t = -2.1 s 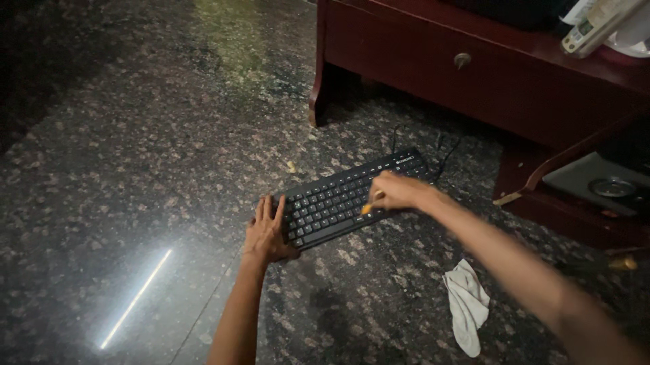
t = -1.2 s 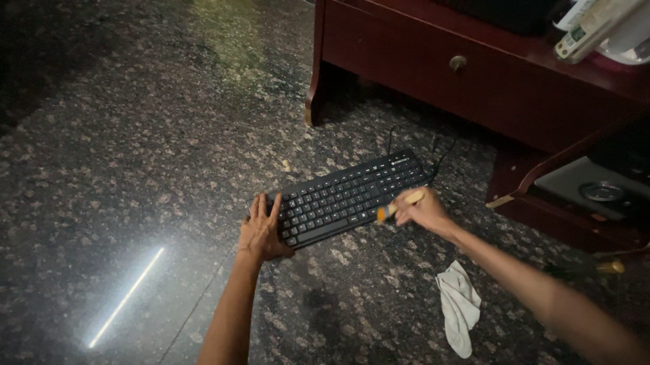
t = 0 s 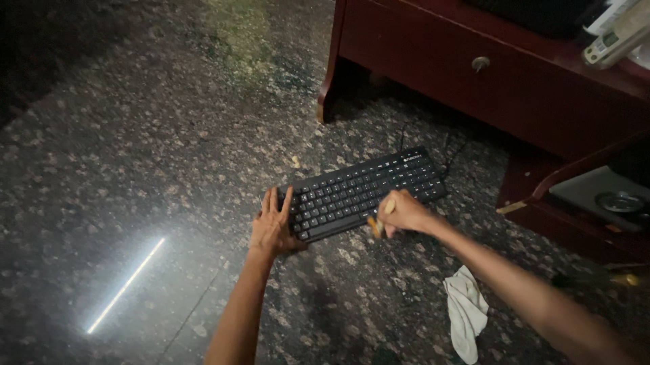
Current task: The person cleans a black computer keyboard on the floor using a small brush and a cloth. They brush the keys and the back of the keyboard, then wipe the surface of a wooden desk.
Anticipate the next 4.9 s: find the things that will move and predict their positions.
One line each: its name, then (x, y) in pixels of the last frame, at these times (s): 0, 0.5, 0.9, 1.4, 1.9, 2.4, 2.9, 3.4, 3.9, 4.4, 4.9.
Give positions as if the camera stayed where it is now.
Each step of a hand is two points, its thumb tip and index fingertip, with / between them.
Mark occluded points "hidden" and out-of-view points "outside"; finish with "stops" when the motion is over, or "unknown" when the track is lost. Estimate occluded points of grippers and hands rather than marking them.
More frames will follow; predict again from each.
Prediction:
small wooden brush with orange bristles: (384, 217) (372, 217) (371, 215) (329, 214) (372, 203) (373, 205) (373, 204) (321, 226) (317, 230) (369, 202) (365, 202)
left hand: (302, 249)/(287, 184) (302, 249)/(288, 185) (303, 248)/(289, 186) (292, 253)/(274, 189) (288, 252)/(276, 185) stops
right hand: (377, 214)/(378, 219) (367, 216)/(368, 222) (364, 214)/(364, 217) (327, 221)/(324, 218) (369, 203)/(369, 208) (369, 206)/(367, 212) (369, 202)/(367, 208) (313, 222)/(318, 229) (321, 236)/(312, 234) (376, 207)/(380, 210) (368, 203)/(375, 206)

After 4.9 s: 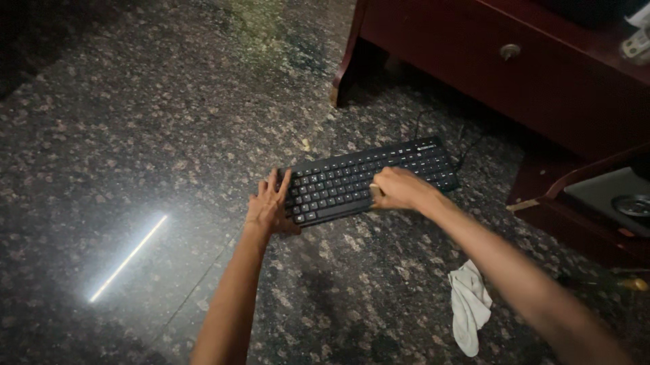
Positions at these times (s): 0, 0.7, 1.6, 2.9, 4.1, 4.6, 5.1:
small wooden brush with orange bristles: (376, 192) (339, 189) (317, 186) (305, 191) (294, 210) (305, 169) (332, 164)
left hand: (294, 235)/(287, 168) (294, 227)/(277, 181) (290, 225)/(281, 189) (289, 224)/(280, 187) (292, 221)/(284, 187) (287, 216)/(284, 189) (293, 225)/(281, 196)
right hand: (379, 194)/(386, 196) (334, 187)/(332, 191) (314, 187)/(313, 195) (300, 190)/(300, 200) (283, 200)/(291, 212) (298, 171)/(297, 174) (329, 168)/(331, 169)

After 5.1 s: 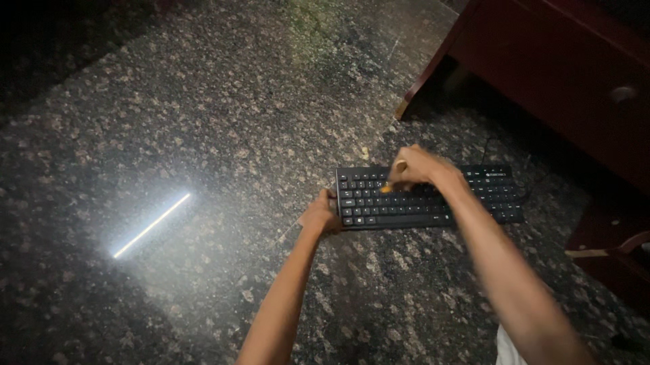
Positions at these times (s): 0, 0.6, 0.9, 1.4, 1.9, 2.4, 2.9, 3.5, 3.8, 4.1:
small wooden brush with orange bristles: (394, 176) (410, 155) (434, 177) (427, 183) (416, 178) (411, 192) (408, 195) stops
left hand: (340, 230)/(330, 198) (333, 215)/(336, 187) (337, 217)/(340, 192) (340, 220)/(338, 193) (340, 220)/(339, 193) (342, 218)/(343, 191) (342, 192)/(332, 190) stops
right hand: (390, 180)/(391, 181) (406, 158)/(404, 161) (436, 163)/(431, 177) (429, 166)/(423, 181) (419, 167)/(409, 177) (407, 174)/(403, 192) (403, 178)/(400, 195) stops

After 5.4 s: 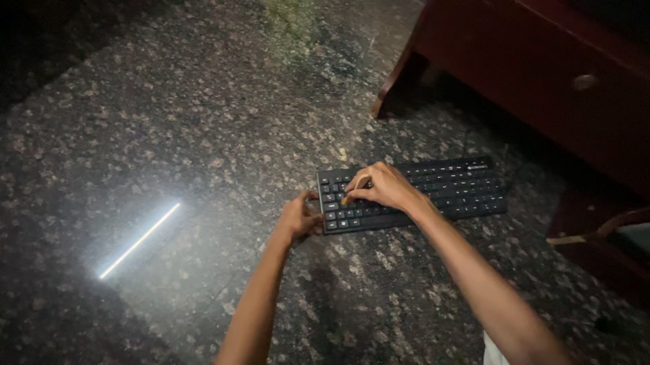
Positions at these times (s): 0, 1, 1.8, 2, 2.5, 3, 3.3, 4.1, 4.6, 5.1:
small wooden brush with orange bristles: (355, 189) (359, 192) (538, 176) (486, 162) (469, 174) (457, 176) (441, 181) (400, 182) (388, 219) (362, 188)
left hand: (320, 218)/(316, 199) (320, 213)/(318, 204) (312, 215)/(308, 208) (317, 223)/(309, 211) (314, 222)/(306, 209) (314, 215)/(307, 206) (320, 221)/(316, 218) (317, 213)/(311, 213) (321, 229)/(313, 221) (324, 227)/(314, 224)
right hand: (353, 196)/(352, 192) (355, 198)/(350, 195) (524, 178)/(521, 176) (486, 160)/(480, 161) (469, 171)/(470, 170) (453, 175)/(452, 179) (434, 181)/(430, 182) (396, 179)/(393, 183) (385, 209)/(385, 216) (358, 184)/(354, 193)

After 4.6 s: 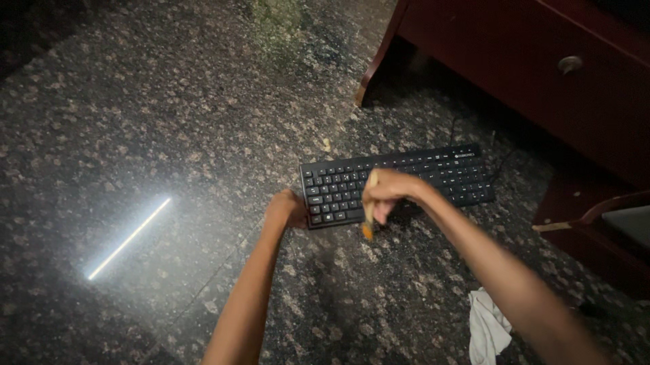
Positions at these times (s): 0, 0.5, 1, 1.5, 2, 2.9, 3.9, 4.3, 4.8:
black computer keyboard: (396, 186) (395, 187) (394, 185) (395, 185) (396, 183) (400, 187) (393, 185) (358, 200) (355, 197)
small wooden brush with orange bristles: (370, 205) (342, 175) (342, 199) (338, 210) (335, 217) (411, 147) (509, 212) (480, 199) (451, 169)
left hand: (303, 218)/(295, 210) (306, 216)/(296, 213) (302, 208)/(293, 203) (305, 210)/(305, 212) (306, 212)/(306, 214) (311, 205)/(305, 212) (316, 164)/(316, 171) (274, 175)/(277, 176) (273, 164)/(272, 166)
right hand: (366, 195)/(367, 202) (337, 171)/(334, 180) (340, 191)/(337, 201) (328, 194)/(333, 207) (328, 207)/(329, 217) (411, 142)/(403, 139) (519, 207)/(502, 205) (484, 196)/(475, 193) (467, 167)/(458, 169)

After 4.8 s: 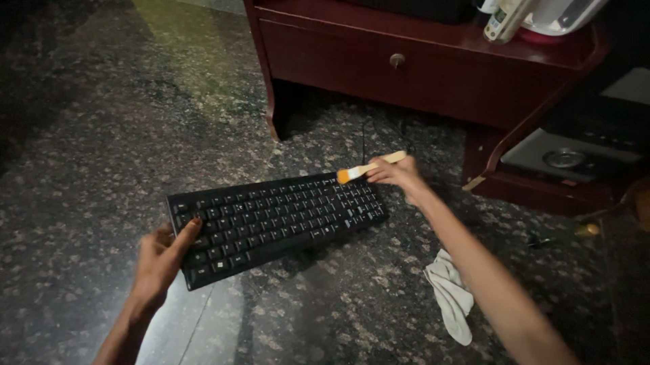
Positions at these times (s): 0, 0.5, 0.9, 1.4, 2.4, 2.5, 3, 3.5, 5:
black computer keyboard: (284, 224) (275, 231) (277, 224) (274, 223) (276, 219) (278, 220) (287, 208) (288, 206) (277, 207)
small wooden brush with orange bristles: (372, 166) (377, 165) (278, 164) (334, 165) (385, 173) (416, 174) (247, 224) (271, 264) (380, 239)
left hand: (194, 224)/(199, 224) (178, 232)/(186, 232) (188, 222)/(192, 226) (182, 222)/(188, 222) (184, 215)/(188, 207) (186, 215)/(190, 207) (195, 185)/(193, 208) (198, 177)/(202, 201) (177, 189)/(188, 209)
right hand: (383, 160)/(379, 163) (383, 160)/(380, 163) (288, 158)/(278, 158) (333, 162)/(329, 161) (389, 170)/(385, 170) (417, 167)/(414, 166) (265, 222)/(249, 218) (290, 269)/(276, 262) (390, 240)/(382, 235)

